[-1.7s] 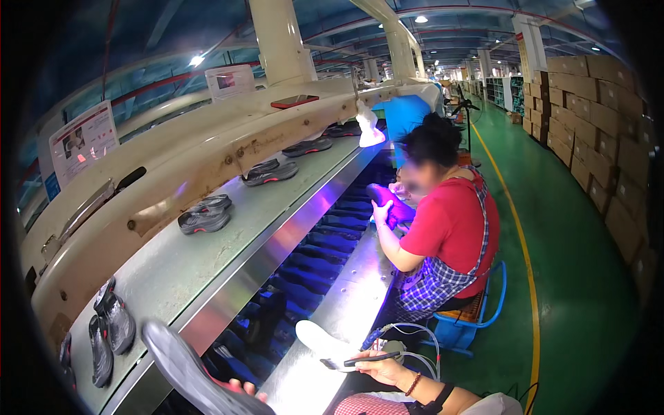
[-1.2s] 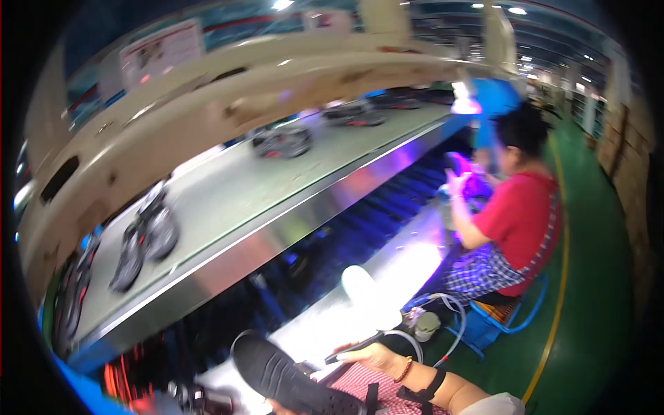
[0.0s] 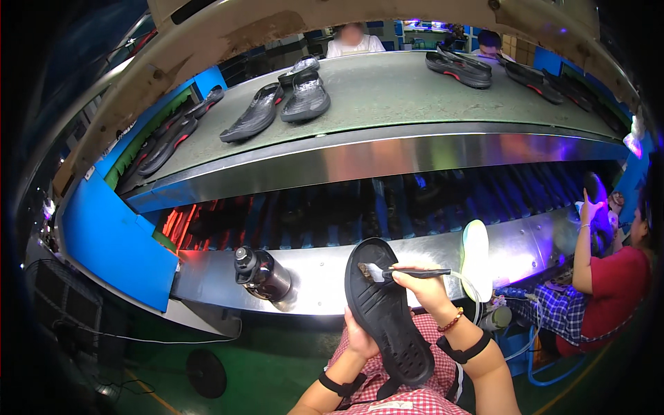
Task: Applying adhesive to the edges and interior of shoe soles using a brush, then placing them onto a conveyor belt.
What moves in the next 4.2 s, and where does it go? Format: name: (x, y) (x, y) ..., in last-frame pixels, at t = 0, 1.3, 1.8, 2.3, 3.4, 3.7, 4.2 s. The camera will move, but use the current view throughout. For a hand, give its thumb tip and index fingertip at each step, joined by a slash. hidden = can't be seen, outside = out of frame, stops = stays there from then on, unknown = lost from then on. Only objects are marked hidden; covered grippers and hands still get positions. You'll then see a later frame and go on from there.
black shoe sole with red accent: (386, 309) (380, 298) (358, 287) (335, 289) (338, 269) (371, 253) (437, 284)
black glue brush with feed tube: (405, 274) (413, 347) (421, 325) (433, 347) (446, 332) (434, 344) (454, 360)
left hand: (346, 303)/(393, 291) (335, 297)/(391, 279) (312, 302)/(370, 271) (287, 311)/(350, 271) (299, 316)/(341, 266) (336, 327)/(383, 288) (395, 330)/(420, 298)
right hand: (396, 277)/(393, 266) (406, 352)/(401, 343) (412, 334)/(409, 323) (422, 358)/(419, 350) (445, 341)/(440, 329) (429, 356)/(424, 344) (447, 370)/(434, 366)

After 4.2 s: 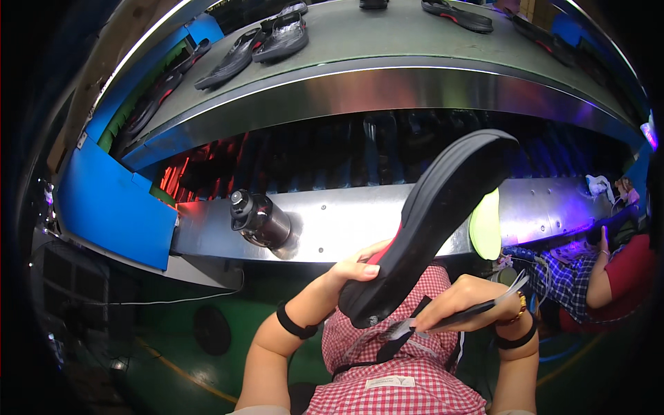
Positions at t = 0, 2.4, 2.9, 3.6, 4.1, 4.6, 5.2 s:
black shoe sole with red accent: (427, 223) (354, 241) (380, 256) (355, 241) (338, 239) (330, 244) (349, 215)
black glue brush with feed tube: (444, 320) (438, 279) (412, 278) (419, 316) (433, 304) (459, 295) (454, 293)
left hand: (374, 273)/(409, 240) (355, 231)/(385, 225) (336, 235)/(385, 224) (301, 241)/(368, 210) (270, 254)/(343, 197) (269, 257)/(335, 196) (275, 244)/(326, 197)
right hand: (435, 330)/(420, 324) (433, 288)/(430, 273) (404, 283)/(403, 273) (409, 318)/(406, 308) (425, 317)/(421, 308) (447, 314)/(442, 303) (458, 298)/(451, 287)

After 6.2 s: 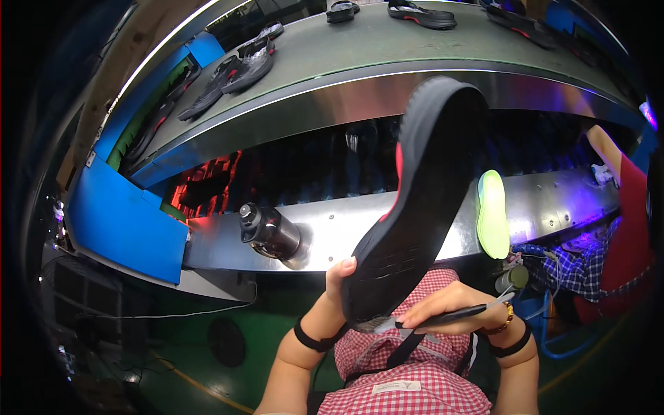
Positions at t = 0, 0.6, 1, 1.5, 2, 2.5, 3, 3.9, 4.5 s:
black shoe sole with red accent: (415, 207) (437, 262) (430, 288) (426, 283) (424, 274) (409, 267) (414, 249) (409, 248) (421, 133)
black glue brush with feed tube: (431, 320) (444, 327) (463, 332) (474, 308) (495, 282) (491, 284) (453, 271) (412, 306) (515, 268)
left hand: (344, 260)/(392, 241) (394, 269)/(417, 275) (398, 291)/(417, 293) (393, 291)/(408, 290) (374, 293)/(395, 288) (365, 286)/(380, 282) (369, 271)/(397, 269) (376, 268)/(401, 268) (373, 147)/(413, 139)
right hand: (424, 331)/(411, 321) (447, 336)/(429, 334) (464, 334)/(444, 335) (477, 311)/(460, 311) (489, 293)/(477, 289) (485, 298)/(475, 288) (448, 275)/(443, 268) (412, 313)/(411, 299) (540, 263)/(529, 259)

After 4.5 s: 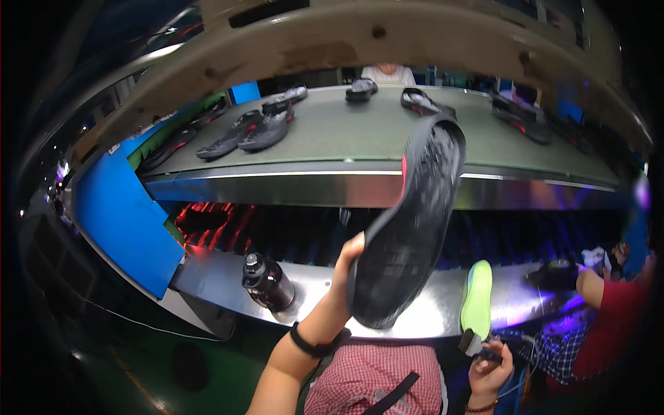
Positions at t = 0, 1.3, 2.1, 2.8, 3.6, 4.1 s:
black shoe sole with red accent: (410, 223) (369, 122) stops
black shoe sole with red accent: (426, 104) (426, 104) (426, 104) (426, 104) (449, 112) (479, 154)
black glue brush with feed tube: (482, 351) (489, 338) (496, 334) (487, 340) (484, 334) (494, 341)
left hand: (362, 231)/(401, 229) (471, 162)/(447, 133) (463, 155)/(445, 127) (455, 154)/(445, 121) (450, 158)/(437, 119) (469, 184)/(452, 151)
right hand: (509, 347)/(497, 343) (504, 342)/(497, 339) (511, 340)/(507, 339) (500, 344)/(494, 339) (498, 338)/(490, 335) (506, 346)/(500, 341)

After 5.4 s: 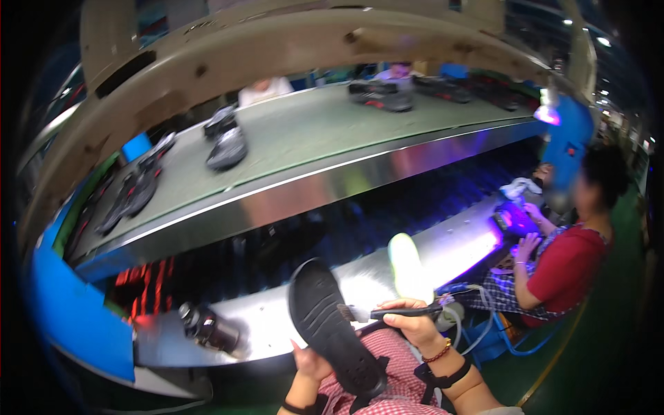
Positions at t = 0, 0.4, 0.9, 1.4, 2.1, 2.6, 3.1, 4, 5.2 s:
black shoe sole with red accent: (334, 327) (340, 334) (340, 331) (312, 320) (336, 323) (313, 318) (282, 312) (277, 306) (383, 314)
black glue brush with feed tube: (392, 312) (367, 308) (355, 294) (351, 349) (361, 316) (370, 356) (376, 353) (394, 346) (412, 352)
left hand: (287, 338)/(337, 316) (298, 338)/(343, 323) (302, 336)/(344, 319) (287, 334)/(320, 317) (293, 330)/(333, 312) (272, 334)/(323, 304) (252, 340)/(298, 300) (235, 340)/(274, 292) (365, 338)/(377, 326)
right hand: (387, 319)/(383, 308) (362, 314)/(357, 306) (347, 300)/(343, 290) (348, 354)/(342, 346) (353, 325)/(348, 312) (366, 363)/(356, 355) (368, 363)/(363, 356) (393, 355)/(384, 345) (409, 360)/(394, 361)

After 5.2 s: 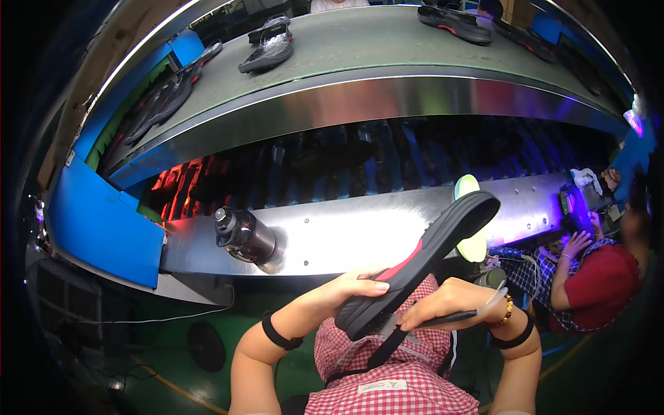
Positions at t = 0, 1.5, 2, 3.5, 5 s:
black shoe sole with red accent: (417, 265) (383, 258) (378, 275) (328, 257) (330, 197)
black glue brush with feed tube: (434, 321) (451, 285) (419, 273) (429, 317) (423, 297)
left hand: (387, 286)/(406, 274) (305, 270)/(338, 265) (338, 243)/(386, 239) (262, 279)/(317, 216) (313, 281)/(358, 237)
right hand: (427, 330)/(410, 325) (446, 296)/(441, 287) (411, 279)/(406, 271) (422, 325)/(416, 315) (421, 302)/(418, 291)

